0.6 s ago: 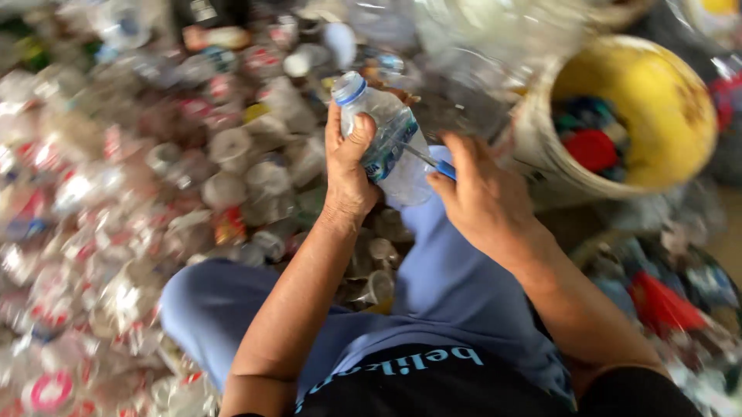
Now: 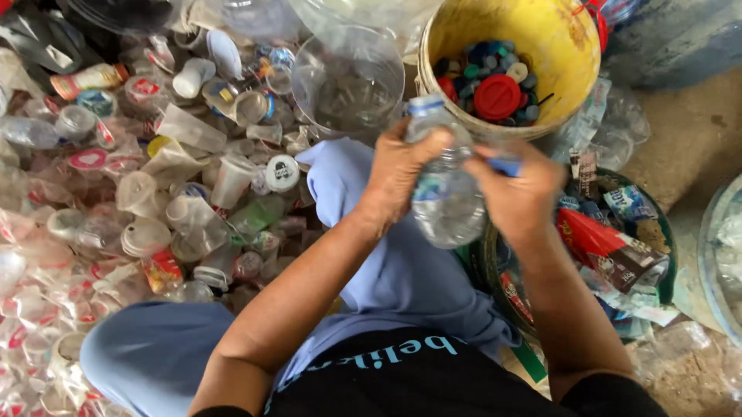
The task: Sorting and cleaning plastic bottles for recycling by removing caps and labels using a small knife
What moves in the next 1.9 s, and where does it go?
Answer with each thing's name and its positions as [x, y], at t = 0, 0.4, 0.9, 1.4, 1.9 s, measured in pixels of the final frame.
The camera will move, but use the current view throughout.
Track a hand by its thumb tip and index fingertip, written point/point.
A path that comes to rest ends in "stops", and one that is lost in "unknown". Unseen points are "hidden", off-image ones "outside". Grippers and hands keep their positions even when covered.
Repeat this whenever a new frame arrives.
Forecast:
clear plastic bottle: [443, 176] [426, 173] outside hidden hidden
small blue-handled knife: [501, 166] [602, 233] [126, 394] outside outside
left hand: [445, 141]/[439, 126] [410, 142]/[409, 127] outside outside outside
right hand: [467, 159]/[477, 146] [580, 243]/[607, 240] outside/[76, 408] outside outside

